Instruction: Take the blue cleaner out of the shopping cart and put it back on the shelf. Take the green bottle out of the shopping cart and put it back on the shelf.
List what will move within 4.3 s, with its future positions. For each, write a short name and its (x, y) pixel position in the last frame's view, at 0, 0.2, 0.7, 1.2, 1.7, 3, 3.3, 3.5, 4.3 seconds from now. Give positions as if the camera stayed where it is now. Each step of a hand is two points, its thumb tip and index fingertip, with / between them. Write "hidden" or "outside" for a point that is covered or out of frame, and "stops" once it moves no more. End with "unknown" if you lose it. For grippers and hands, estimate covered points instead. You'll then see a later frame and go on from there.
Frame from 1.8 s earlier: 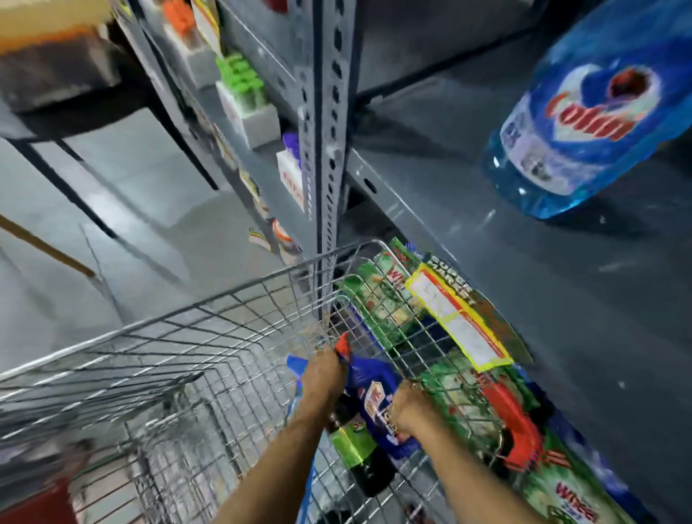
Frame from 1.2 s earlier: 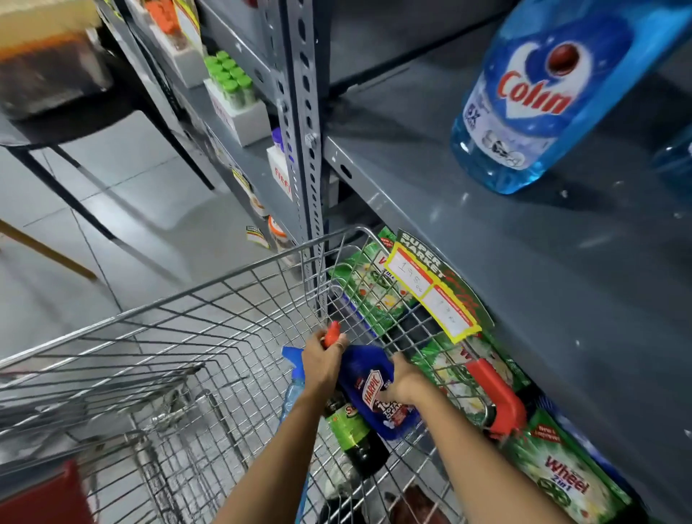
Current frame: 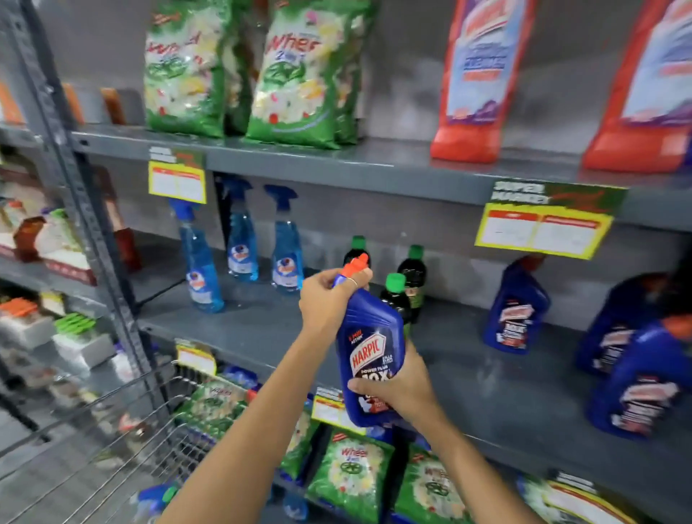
blue Harpic cleaner bottle: (370, 348) (436, 362) (521, 358) (527, 349) (515, 356) stops
dark bottle with green cap and label: (170, 496) hidden hidden hidden hidden (207, 520) (206, 516) (198, 495) (226, 341)
left hand: (378, 276)/(373, 287) (452, 295)/(442, 304) (546, 314)/(543, 303) (553, 316)/(530, 296) (312, 343)/(312, 351) (179, 484)/(177, 495) (177, 475)/(170, 500) (167, 454)/(161, 479) (223, 289)/(207, 288)
right hand: (355, 392)/(380, 346) (417, 398)/(445, 355) (490, 389)/(525, 360) (497, 376)/(549, 353) (362, 396)/(369, 402) outside/(229, 502) outside/(222, 509) (201, 511)/(215, 487) (200, 399)/(234, 354)

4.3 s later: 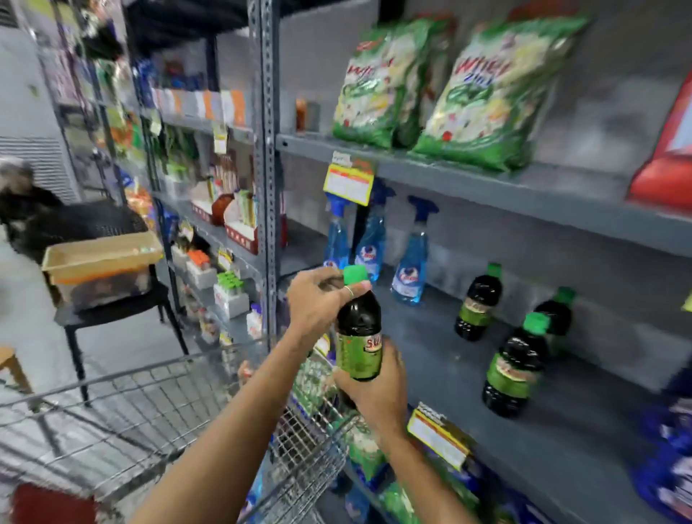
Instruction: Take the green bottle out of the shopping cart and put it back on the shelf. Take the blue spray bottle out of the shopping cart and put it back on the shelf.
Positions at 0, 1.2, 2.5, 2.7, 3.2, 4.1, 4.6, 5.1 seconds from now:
dark bottle with green cap and label: (359, 330) (454, 329) stops
blue Colin spray bottle: (247, 464) (247, 464) (247, 464) (247, 464) (240, 491) (252, 454) (291, 360) (360, 326)
left hand: (373, 284)/(357, 280) (459, 300)/(474, 295) (286, 348)/(293, 341) (252, 385)/(259, 378) (234, 495)/(220, 501) (251, 459)/(248, 466) (291, 367)/(289, 369) (357, 336)/(350, 336)
right hand: (330, 372)/(362, 344) (422, 346)/(466, 343) (310, 380)/(312, 378) (275, 408)/(272, 406) (254, 454)/(254, 456) (244, 434)/(258, 439) (275, 319)/(293, 330) (343, 280)/(367, 290)

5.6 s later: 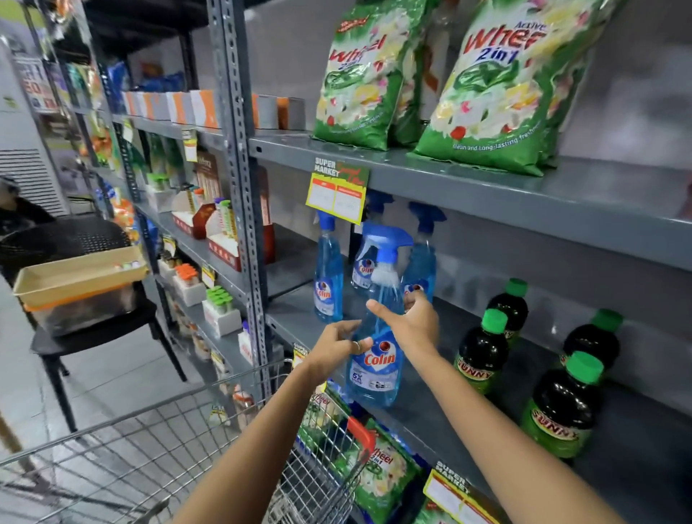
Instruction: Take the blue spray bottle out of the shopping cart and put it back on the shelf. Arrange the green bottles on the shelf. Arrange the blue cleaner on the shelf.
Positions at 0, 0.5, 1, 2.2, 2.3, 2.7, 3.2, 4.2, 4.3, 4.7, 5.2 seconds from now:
dark bottle with green cap and label: (482, 353) (482, 353) (482, 353) (482, 353) (477, 363) (475, 366) stops
blue Colin spray bottle: (379, 330) (375, 296) (378, 303) (373, 306) stops
left hand: (371, 343)/(372, 332) (364, 319)/(366, 301) (339, 321)/(323, 302) (443, 388)/(439, 365) (468, 399)/(451, 365) (476, 400)/(455, 371) (479, 407)/(453, 364) outside outside outside outside
right hand: (368, 298)/(396, 302) (363, 291)/(391, 288) (365, 348)/(381, 340) (504, 408)/(519, 426) (515, 427)/(544, 441) (507, 436)/(567, 439) (521, 442)/(602, 439) outside outside outside outside

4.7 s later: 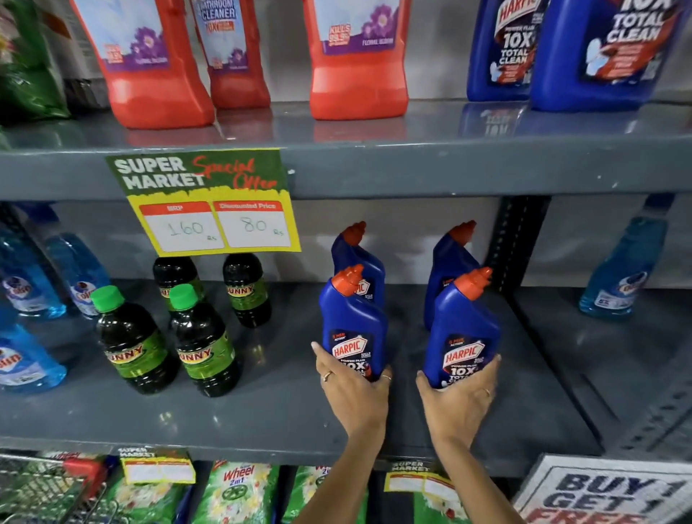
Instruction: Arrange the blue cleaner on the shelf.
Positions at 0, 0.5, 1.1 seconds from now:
blue Harpic cleaner bottle: (353, 330) (358, 337) (358, 346)
blue Harpic cleaner bottle: (462, 335) (462, 337) (454, 348)
left hand: (392, 368)/(314, 343) (397, 380)/(318, 349) (397, 401)/(318, 353)
right hand: (417, 374)/(493, 354) (417, 376)/(490, 353) (407, 388)/(494, 364)

